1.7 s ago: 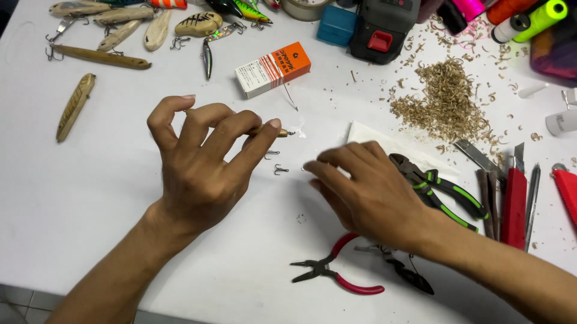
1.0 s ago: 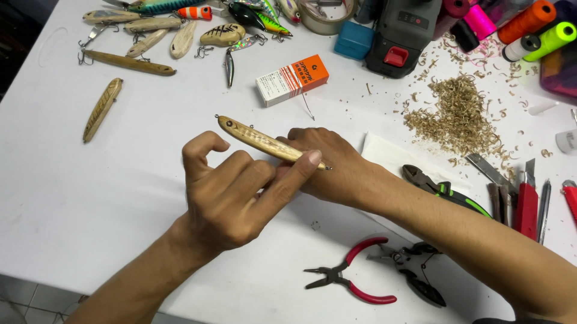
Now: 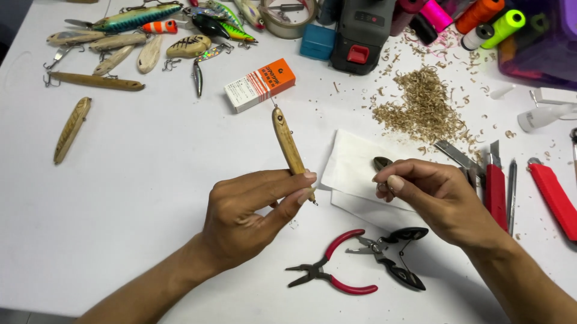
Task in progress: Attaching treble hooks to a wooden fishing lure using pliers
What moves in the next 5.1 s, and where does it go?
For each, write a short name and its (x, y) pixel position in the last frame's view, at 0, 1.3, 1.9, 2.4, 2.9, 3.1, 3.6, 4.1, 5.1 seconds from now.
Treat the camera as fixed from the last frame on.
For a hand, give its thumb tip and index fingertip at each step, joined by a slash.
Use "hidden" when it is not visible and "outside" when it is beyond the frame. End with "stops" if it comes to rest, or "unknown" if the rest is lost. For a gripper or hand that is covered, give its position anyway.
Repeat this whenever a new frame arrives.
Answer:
slender wooden lure with eyes: (290, 151) (347, 186) (338, 195) (331, 191) (330, 190) (329, 191) (330, 193) (334, 197) (335, 202)
metal treble hook: (385, 187) (418, 228) (388, 231) (369, 225) (366, 227) (366, 224) (365, 222) (373, 227) (394, 217)
left hand: (303, 194)/(310, 180) (368, 211)/(356, 203) (362, 214)/(353, 205) (356, 213)/(344, 205) (357, 212)/(345, 206) (356, 212)/(345, 206) (356, 213)/(343, 208) (362, 222)/(351, 205) (362, 219)/(364, 212)
right hand: (390, 182)/(375, 181) (419, 233)/(406, 223) (392, 235)/(384, 223) (380, 232)/(374, 223) (379, 229)/(371, 221) (378, 229)/(373, 223) (382, 230)/(372, 223) (377, 229)/(375, 220) (397, 222)/(385, 211)

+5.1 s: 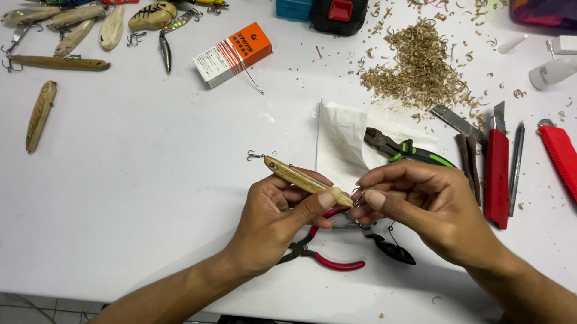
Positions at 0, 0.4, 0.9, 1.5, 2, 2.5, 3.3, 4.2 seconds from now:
slender wooden lure with eyes: (305, 181) (301, 181) (309, 193) (343, 203) (361, 211) (332, 223) (339, 214) (342, 207)
metal treble hook: (357, 195) (359, 186) (368, 185) (392, 176) (411, 177) (354, 197) (347, 203) (340, 194)
left hand: (332, 197)/(339, 189) (324, 192)/(330, 182) (335, 200)/(337, 190) (329, 236)/(344, 201) (302, 199)/(325, 184) (334, 198)/(344, 187) (340, 202)/(346, 190) (336, 202)/(340, 191)
right hand: (372, 199)/(361, 187) (390, 189)/(391, 173) (353, 206)/(369, 153) (381, 200)/(404, 135) (397, 206)/(413, 137) (351, 225)/(354, 160) (341, 224)/(344, 164) (342, 221)/(350, 167)

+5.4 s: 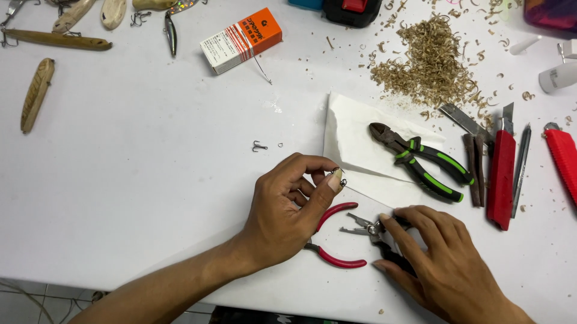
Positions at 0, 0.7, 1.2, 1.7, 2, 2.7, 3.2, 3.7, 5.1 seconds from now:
slender wooden lure with eyes: hidden (322, 211) (330, 209) (324, 201) (321, 201) (309, 210) (315, 214) (323, 212) hidden
metal treble hook: (339, 176) (343, 185) (345, 192) (338, 183) (336, 182) (333, 190) (338, 199) (337, 201) (331, 203)
red-handled pliers: (314, 246) (314, 246) (314, 246) (314, 246) (314, 246) (382, 227) (370, 217) (368, 216) (360, 216)
black split-ring pliers: (380, 234) (423, 239) (404, 236) (411, 230) (449, 216) stops
left hand: (337, 180)/(336, 174) (340, 184)/(339, 183) (343, 186)/(342, 192) (335, 179)/(335, 180) (333, 179)/(334, 179) (331, 183)/(331, 187) (337, 191)/(339, 194) (337, 193)/(337, 196) (334, 193)/(336, 198)
right hand: (375, 261)/(385, 216) (429, 264)/(419, 221) (430, 246)/(397, 222) (396, 256)/(397, 220) (317, 273)/(318, 215) (405, 231)/(380, 248) (385, 226)/(369, 245) (382, 224)/(373, 241) (374, 231)/(366, 223)

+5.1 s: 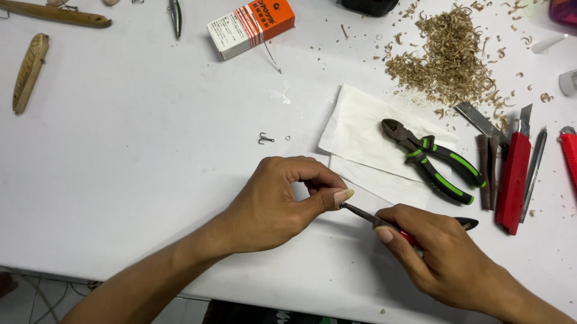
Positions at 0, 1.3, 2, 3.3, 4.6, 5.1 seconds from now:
slender wooden lure with eyes: hidden (331, 213) (336, 214) (344, 199) (358, 190) (360, 196)
metal treble hook: (343, 203) (346, 205) (354, 203) (357, 172) (366, 169) (369, 173)
red-handled pliers: (379, 221) (383, 225) (386, 225) (399, 197) stops
left hand: (348, 194)/(348, 199) (350, 191)/(349, 200) (354, 191)/(356, 196) (357, 161)/(355, 164) (365, 155)/(366, 160) (368, 164)/(370, 167)
right hand: (384, 233)/(375, 224) (393, 240)/(377, 224) (397, 229)/(384, 261) (399, 208)/(391, 194) (407, 208)/(389, 224) (405, 204)/(395, 229)

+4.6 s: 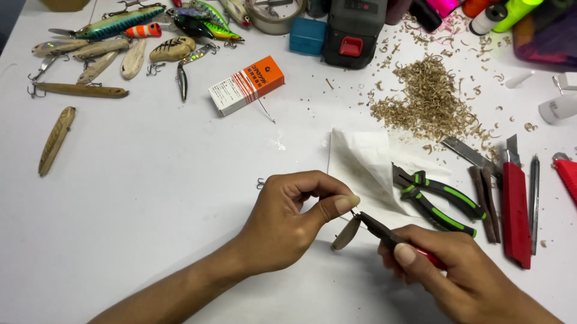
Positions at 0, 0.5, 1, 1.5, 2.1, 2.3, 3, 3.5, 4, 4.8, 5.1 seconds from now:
slender wooden lure with eyes: (346, 233) (349, 239) (352, 227) (350, 226) (346, 222) (348, 221) (345, 221) (345, 228) (358, 247) (318, 234) (331, 248)
metal treble hook: (352, 212) (355, 216) (355, 219) (355, 218) (352, 213) (352, 213) (353, 211) (355, 217) (349, 209) (299, 223) (295, 229)
red-handled pliers: (391, 238) (388, 238) (394, 248) (398, 245) (398, 245) (398, 242) (401, 251) (415, 226) (377, 225) (325, 223) (364, 234)
left hand: (350, 199)/(351, 204) (354, 208)/(356, 210) (354, 208)/(357, 211) (354, 210)/(357, 212) (353, 204)/(354, 205) (353, 207)/(353, 205) (348, 203)/(353, 203) (354, 210)/(357, 213) (342, 206)/(348, 198) (268, 162)/(267, 170) (256, 176)/(268, 167)
right hand: (400, 248)/(386, 265) (398, 245)/(393, 271) (404, 255)/(384, 273) (400, 258)/(389, 248) (400, 262)/(380, 244) (398, 255)/(387, 237) (410, 252)/(378, 276) (394, 261)/(388, 218) (360, 251)/(368, 228) (328, 244)/(336, 224) (393, 237)/(380, 222)

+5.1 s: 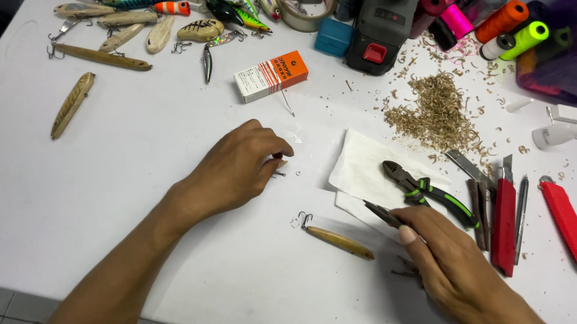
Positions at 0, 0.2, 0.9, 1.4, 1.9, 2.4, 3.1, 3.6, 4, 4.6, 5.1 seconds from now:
red-handled pliers: (395, 221) (407, 248) (532, 252) (535, 262) (543, 262) stops
black split-ring pliers: (413, 270) (413, 270) (413, 270) (413, 270) (413, 270) (441, 273) (440, 253) (413, 230) (410, 227) (410, 223) (416, 227)
small metal split ring: (298, 173) (298, 173) hidden hidden hidden (340, 175) (357, 182) (355, 196) (356, 202) (356, 202) (356, 208)
left hand: (278, 162)/(290, 155) (286, 173)/(306, 153) (294, 172)/(308, 162) (297, 174)/(291, 176) (295, 171)/(294, 176) (335, 174)/(330, 178) (352, 182)/(349, 184) (352, 195)/(352, 183) (353, 199)/(359, 186) (351, 201)/(356, 188) (350, 207)/(362, 193)
right hand: (405, 232)/(391, 218) (411, 263)/(407, 236) (529, 264)/(535, 251) (533, 273)/(544, 260) (487, 286)/(492, 263) (421, 299)/(436, 259) (435, 263)/(389, 264) (405, 243)/(355, 259) (391, 239)/(350, 263) (387, 234)/(353, 259) (389, 241)/(353, 264)

